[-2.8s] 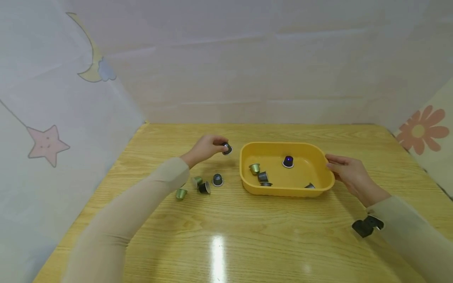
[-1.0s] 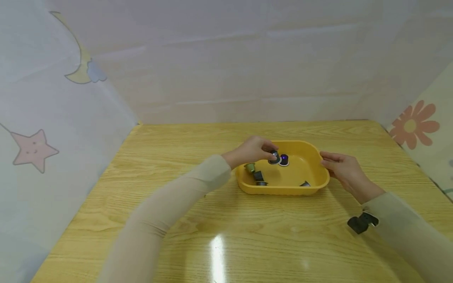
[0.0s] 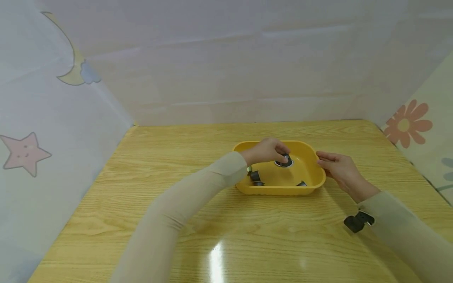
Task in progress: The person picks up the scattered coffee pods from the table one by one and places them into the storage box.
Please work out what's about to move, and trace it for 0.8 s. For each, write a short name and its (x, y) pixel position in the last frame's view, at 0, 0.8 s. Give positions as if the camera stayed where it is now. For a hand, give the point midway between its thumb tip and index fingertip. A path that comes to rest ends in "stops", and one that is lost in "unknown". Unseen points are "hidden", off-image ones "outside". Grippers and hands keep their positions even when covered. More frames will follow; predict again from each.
dark gray coffee pod: (286, 160) (298, 161)
left hand: (295, 157) (307, 157)

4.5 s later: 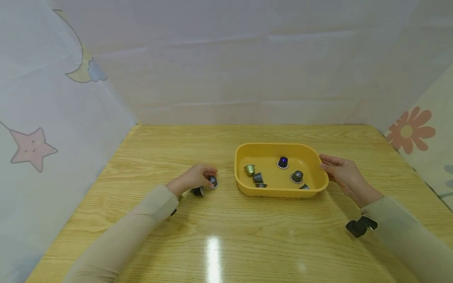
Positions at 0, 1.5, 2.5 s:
dark gray coffee pod: (213, 182) (226, 158) (245, 154)
left hand: (220, 178) (232, 154) (253, 150)

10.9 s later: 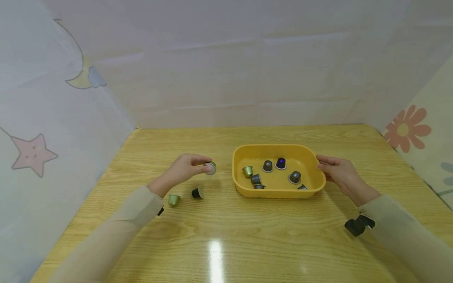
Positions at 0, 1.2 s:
olive green coffee pod: (210, 167) (241, 169)
left hand: (216, 165) (248, 165)

